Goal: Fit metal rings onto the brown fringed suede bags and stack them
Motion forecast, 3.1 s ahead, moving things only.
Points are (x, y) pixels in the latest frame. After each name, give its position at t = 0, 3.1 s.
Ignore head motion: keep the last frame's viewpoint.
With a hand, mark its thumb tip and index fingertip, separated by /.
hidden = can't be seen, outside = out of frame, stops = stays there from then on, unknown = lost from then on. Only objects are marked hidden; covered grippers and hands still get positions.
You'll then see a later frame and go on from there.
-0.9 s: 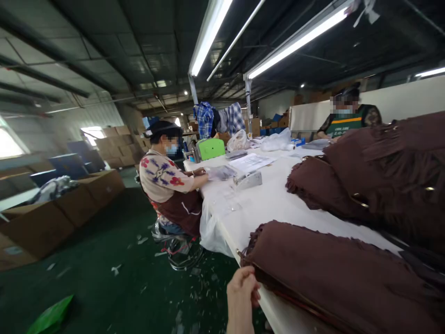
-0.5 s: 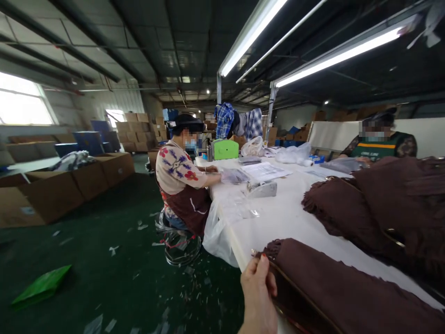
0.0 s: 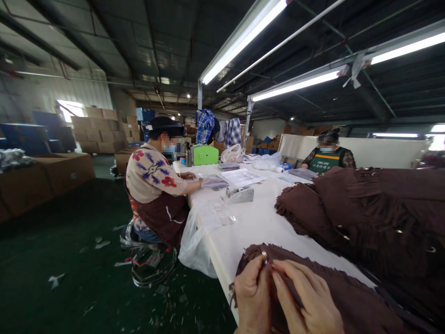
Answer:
brown fringed suede bag: (323, 292) (266, 234)
left hand: (266, 265)/(270, 261) (341, 331)/(340, 333)
right hand: (279, 285)/(276, 267) outside

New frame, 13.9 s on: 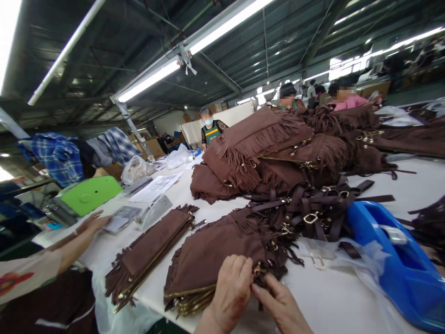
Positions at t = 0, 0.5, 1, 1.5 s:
brown fringed suede bag: (219, 250) (216, 255) (215, 255) (213, 262)
left hand: (247, 269)/(253, 260) (249, 279)/(254, 266) (247, 284)/(254, 270) (270, 279)/(273, 271)
right hand: (254, 284)/(252, 287) (279, 278)/(278, 305) (279, 278)/(269, 271) (303, 267)/(296, 260)

